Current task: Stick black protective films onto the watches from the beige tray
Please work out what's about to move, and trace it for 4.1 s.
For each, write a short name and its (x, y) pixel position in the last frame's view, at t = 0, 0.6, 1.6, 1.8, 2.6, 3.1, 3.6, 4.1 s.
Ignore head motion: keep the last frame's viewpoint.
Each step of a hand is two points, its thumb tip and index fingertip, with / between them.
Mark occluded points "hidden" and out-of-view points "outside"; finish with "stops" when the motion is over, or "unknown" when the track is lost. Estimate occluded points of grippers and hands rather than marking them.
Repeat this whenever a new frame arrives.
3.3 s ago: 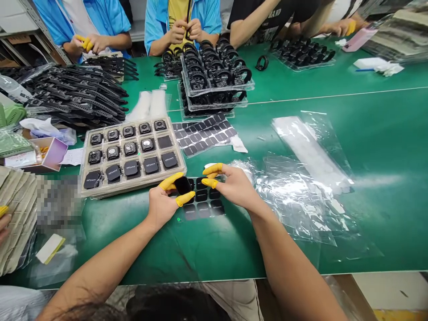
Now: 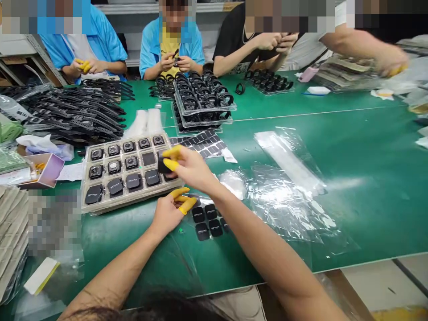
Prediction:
black square smartwatch body: (165, 165) (190, 203) (189, 198) (187, 203) (195, 207) (197, 208) (191, 204) (192, 203)
clear sheet of black films: (209, 220) (209, 220) (209, 220) (209, 220) (213, 204) (213, 202) (203, 208) (203, 208)
small white wiping cloth: (211, 180) (211, 180) (201, 184) (184, 198) hidden hidden (214, 181) (214, 181)
left hand: (194, 199)/(191, 193) (199, 213)/(190, 191) (198, 210)/(190, 192) (199, 212)/(191, 191) (202, 218)/(196, 198) (203, 220)/(197, 198) (199, 214)/(193, 193) (199, 214)/(193, 193)
right hand: (163, 161)/(159, 156) (188, 202)/(188, 200) (200, 187)/(198, 188) (194, 193)/(191, 193) (202, 185)/(201, 185) (207, 180)/(207, 179) (192, 201)/(197, 197) (193, 200)/(197, 197)

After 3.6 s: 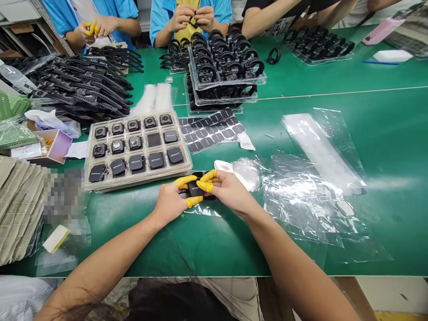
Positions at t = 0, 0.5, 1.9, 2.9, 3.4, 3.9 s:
black square smartwatch body: (194, 189) (195, 188) (194, 173) hidden hidden hidden
black protective film with logo: (196, 188) (196, 188) (194, 173) hidden hidden hidden
right hand: (195, 186)/(201, 183) (195, 186)/(201, 183) (196, 168)/(196, 165) (140, 140)/(143, 138) (133, 141)/(133, 140) (134, 143)/(134, 136)

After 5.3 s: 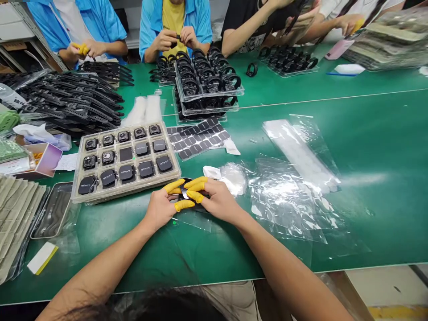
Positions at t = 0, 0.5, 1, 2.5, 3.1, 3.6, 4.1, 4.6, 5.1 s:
small white wiping cloth: (212, 172) (212, 172) (212, 172) (212, 172) (212, 172) (212, 172) (205, 171) (180, 195) (196, 180)
left hand: (193, 204)/(185, 181) (193, 207)/(185, 182) (192, 201)/(186, 182) (189, 196)/(187, 186) (193, 205)/(187, 187) stops
right hand: (191, 194)/(188, 196) (189, 203)/(183, 193) (187, 192)/(186, 191) (191, 201)/(186, 186) (190, 202)/(188, 195) (186, 196)/(193, 198) (204, 174)/(200, 175) (191, 190)/(188, 191) (196, 184)/(194, 185)

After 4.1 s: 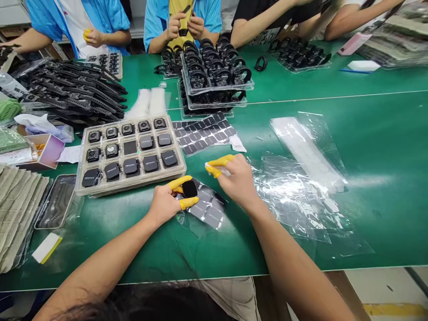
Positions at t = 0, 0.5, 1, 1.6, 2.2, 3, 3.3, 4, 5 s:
clear sheet of black films: (207, 205) (207, 205) (207, 205) (205, 200) (204, 187) (203, 208) stops
small white wiping cloth: (210, 167) (184, 190) (202, 176) (211, 173) stops
black protective film with logo: hidden hidden hidden hidden (218, 179) (200, 189) (193, 192) stops
left hand: (197, 201)/(191, 178) (196, 203)/(192, 180) (197, 201)/(191, 179) (194, 196)/(183, 175) (197, 204)/(190, 184) (197, 199)/(189, 178) (198, 204)/(193, 182) (197, 205)/(194, 183) (196, 196)/(196, 185)
right hand: (209, 170)/(206, 170) (197, 186)/(194, 186) (202, 180)/(200, 180) (212, 193)/(208, 174) (218, 179)/(217, 165) (249, 167)/(244, 165) (194, 189)/(198, 186) (193, 191)/(198, 187) (194, 187)/(194, 183)

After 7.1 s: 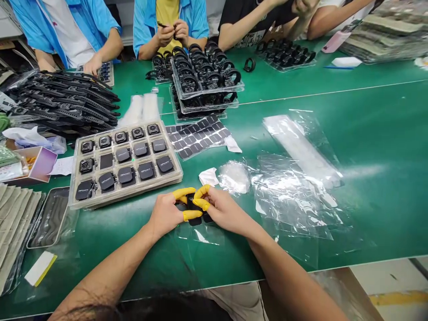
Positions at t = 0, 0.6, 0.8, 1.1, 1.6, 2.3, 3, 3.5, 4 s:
black square smartwatch body: (191, 204) (190, 197) (190, 195) (190, 196) (188, 194) (188, 193) (190, 196) stops
clear sheet of black films: (199, 216) (199, 216) (199, 216) (199, 216) (205, 203) (199, 213) stops
small white wiping cloth: (209, 177) (204, 179) (210, 181) (212, 175) (213, 163) stops
black protective film with logo: hidden hidden hidden hidden hidden (225, 188) (191, 196) stops
left hand: (198, 214)/(194, 192) (198, 208)/(190, 185) (197, 208)/(190, 185) (197, 208)/(190, 186) (195, 206)/(188, 185) (196, 204)/(187, 183) (197, 208)/(191, 186) stops
right hand: (196, 202)/(196, 204) (208, 176)/(206, 174) (202, 182)/(198, 184) (202, 182)/(200, 183) (208, 189)/(203, 183) (229, 179)/(230, 174) (192, 193)/(196, 190) stops

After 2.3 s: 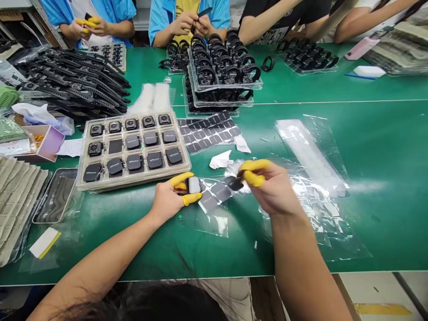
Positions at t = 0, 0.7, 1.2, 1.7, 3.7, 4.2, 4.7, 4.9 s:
black square smartwatch body: (194, 185) (196, 189) (196, 191) (196, 190) (114, 145) stops
black square smartwatch body: (96, 149) (96, 149) (96, 149) (96, 149) (169, 183) (195, 191) (192, 188) (192, 188)
black protective film with logo: (235, 183) (197, 189) (197, 190) (197, 190) (114, 144) stops
left hand: (201, 197)/(193, 176) (201, 202)/(197, 180) (201, 202)/(198, 181) (201, 202)/(197, 181) (190, 192)/(191, 185) (203, 203)/(197, 182) (200, 198)/(194, 179) (201, 198)/(194, 178)
right hand: (240, 174)/(241, 170) (200, 186)/(202, 184) (199, 185)/(202, 183) (198, 184)/(201, 183) (168, 177)/(167, 172) (199, 185)/(197, 187) (222, 174)/(218, 172) (239, 162)/(240, 158)

